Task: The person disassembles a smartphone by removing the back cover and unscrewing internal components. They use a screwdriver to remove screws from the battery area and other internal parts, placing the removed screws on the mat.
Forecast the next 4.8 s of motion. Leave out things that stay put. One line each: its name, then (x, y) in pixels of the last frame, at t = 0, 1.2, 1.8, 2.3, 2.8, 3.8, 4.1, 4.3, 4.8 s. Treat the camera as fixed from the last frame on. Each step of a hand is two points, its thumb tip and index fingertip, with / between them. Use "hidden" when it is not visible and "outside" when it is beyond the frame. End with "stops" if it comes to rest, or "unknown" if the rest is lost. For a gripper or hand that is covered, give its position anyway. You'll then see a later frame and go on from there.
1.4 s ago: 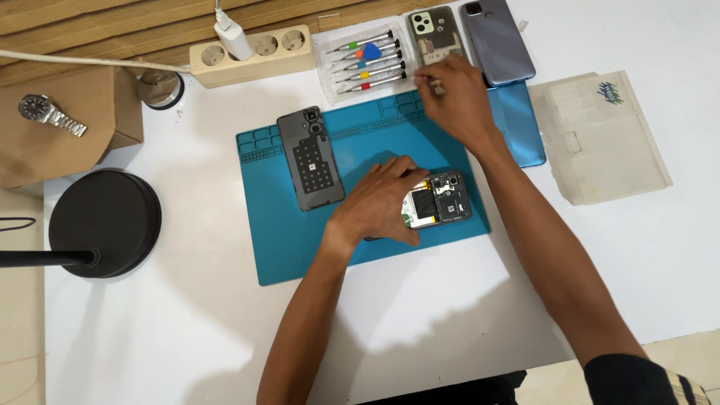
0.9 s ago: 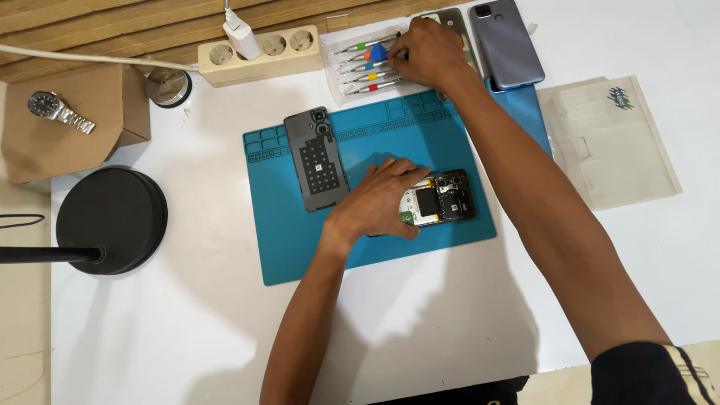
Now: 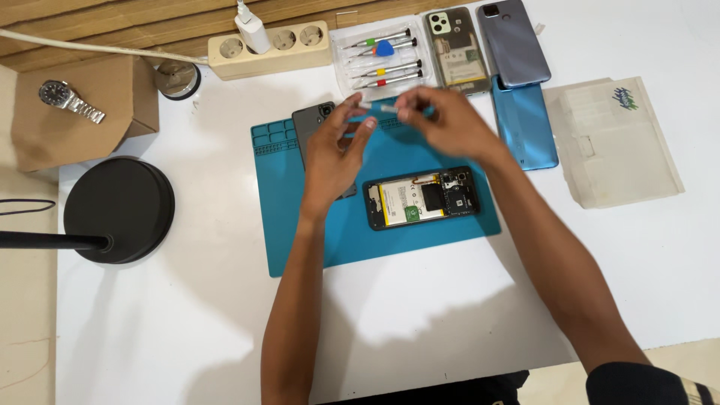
silver precision screwdriver with blue band: (385, 108) (399, 145) (346, 143) (345, 147) (356, 153) stops
opened black smartphone with exposed battery: (421, 198) (421, 198) (414, 186) (411, 180) stops
left hand: (374, 124)/(362, 97) (393, 161)/(394, 141) (357, 154)/(329, 111) (354, 154)/(333, 118) (363, 164)/(351, 130) (367, 161)/(347, 122) (368, 160)/(349, 122) (360, 163)/(352, 127) (366, 161)/(352, 120)
right hand: (401, 116)/(400, 109) (406, 134)/(412, 101) (419, 221)/(392, 169) (390, 222)/(382, 159) (388, 222)/(381, 160) (361, 210)/(373, 161) (360, 205)/(371, 160) stops

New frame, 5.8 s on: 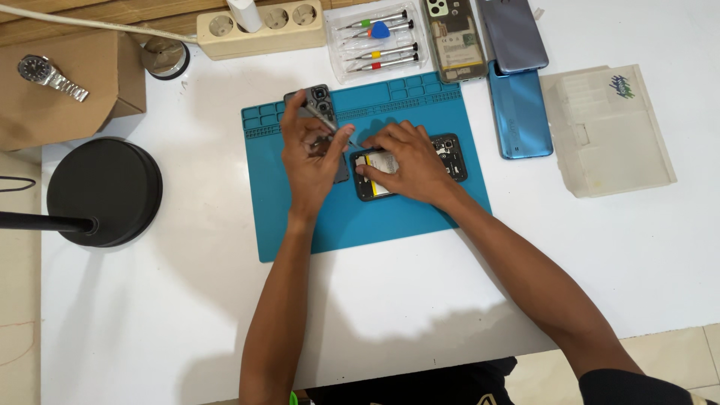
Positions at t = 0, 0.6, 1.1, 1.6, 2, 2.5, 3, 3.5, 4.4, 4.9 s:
silver precision screwdriver with blue band: (331, 125) (347, 129) (361, 135) (360, 130) (361, 138) (356, 131) stops
left hand: (351, 132)/(305, 94) (359, 140)/(331, 97) (371, 149)/(362, 111) (368, 142)/(358, 107) (362, 143)/(363, 115) (364, 144)/(352, 113) (366, 144)/(353, 111) (369, 139)/(358, 107) stops
right hand: (359, 176)/(366, 148) (361, 176)/(369, 147) (362, 176)/(371, 149) (368, 173)/(374, 147) (363, 175)/(371, 142) (364, 172)/(371, 144) (359, 158)/(378, 114) (364, 160)/(379, 113) (367, 157)/(375, 121) (371, 160)/(370, 119)

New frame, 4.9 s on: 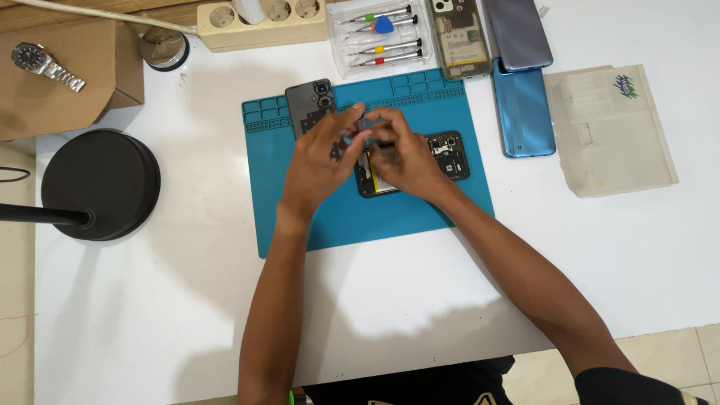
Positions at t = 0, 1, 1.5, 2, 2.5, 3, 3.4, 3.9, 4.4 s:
silver precision screwdriver with blue band: (360, 127) (364, 128) (354, 126) (337, 115) (320, 114) (337, 128) (350, 135) (358, 152) (354, 146)
left hand: (366, 138)/(360, 105) (375, 137)/(368, 103) (371, 139)/(349, 97) (352, 122)/(312, 84) (336, 119)/(290, 81) (352, 140)/(321, 93) (360, 156)/(344, 109) (368, 165)/(354, 135) (355, 159)/(349, 123)
right hand: (371, 157)/(371, 115) (376, 159)/(370, 111) (383, 150)/(375, 108) (381, 155)/(368, 119) (367, 146)/(370, 141) (372, 139)/(374, 131) (373, 138)/(374, 130) (393, 121)/(394, 113) (402, 120)/(397, 108)

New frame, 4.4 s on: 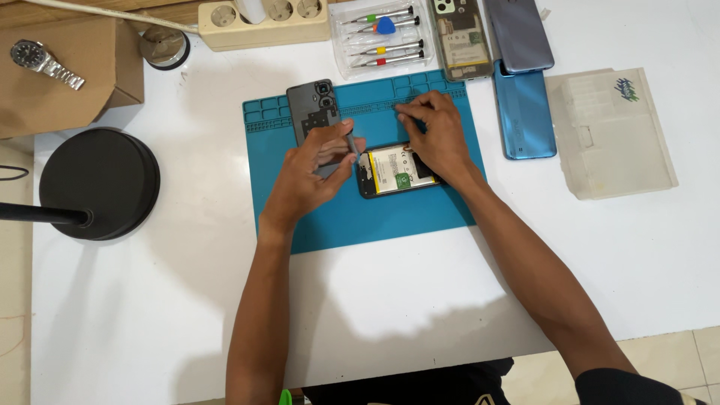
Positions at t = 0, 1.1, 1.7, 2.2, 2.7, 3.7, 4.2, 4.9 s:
silver precision screwdriver with blue band: (354, 146) (349, 143) (357, 141) (352, 141) (352, 143) (338, 130) (334, 130) (354, 143)
left hand: (355, 160)/(350, 124) (367, 149)/(351, 126) (367, 152)/(358, 123) (372, 152)/(353, 121) (360, 159)/(348, 127) (355, 144)/(322, 101) (351, 145)/(314, 100) (368, 163)/(345, 114)
right hand: (402, 121)/(397, 109) (443, 90)/(438, 84) (441, 92)/(437, 86) (457, 78)/(441, 83) (525, 61)/(468, 55) (513, 60)/(457, 64) (469, 73)/(444, 81) (466, 75)/(444, 82)

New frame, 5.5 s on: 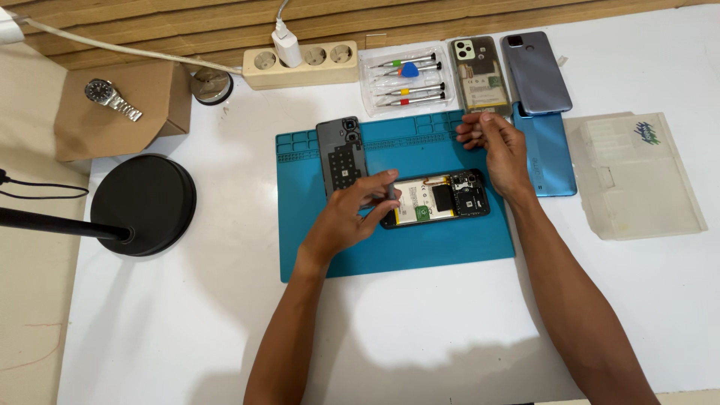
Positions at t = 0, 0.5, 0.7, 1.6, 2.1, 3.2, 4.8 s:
left hand: (394, 206)/(391, 175) (401, 202)/(400, 170) (395, 208)/(399, 173) (398, 197)/(391, 171) (398, 195)/(385, 167) (408, 200)/(395, 169) (402, 206)/(392, 176)

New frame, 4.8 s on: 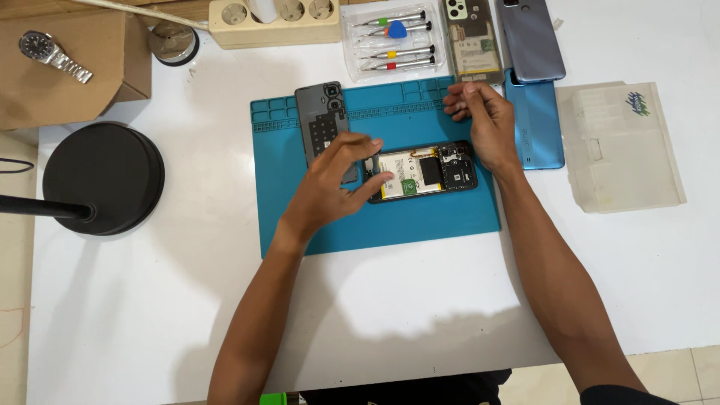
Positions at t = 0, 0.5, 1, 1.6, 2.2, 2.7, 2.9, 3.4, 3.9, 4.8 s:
silver precision screwdriver with blue band: (375, 162) (367, 148) (340, 128) (327, 122) (328, 122) (334, 128) (348, 141) (366, 157) stops
left hand: (387, 178)/(377, 147) (374, 169)/(362, 123) (350, 138)/(308, 98) (339, 131)/(295, 93) (339, 132)/(296, 94) (348, 145)/(313, 98) (359, 161)/(332, 107) (368, 180)/(365, 137) (362, 170)/(354, 144) (376, 170)/(364, 147)
right hand: (468, 86)/(450, 92) (469, 85)/(451, 91) (398, 151)/(398, 138) (380, 187)/(388, 182) (427, 118)/(426, 115) (420, 112)/(416, 109) (382, 150)/(377, 146) (383, 148)/(379, 146) (452, 90)/(444, 92) (452, 95)/(444, 94)

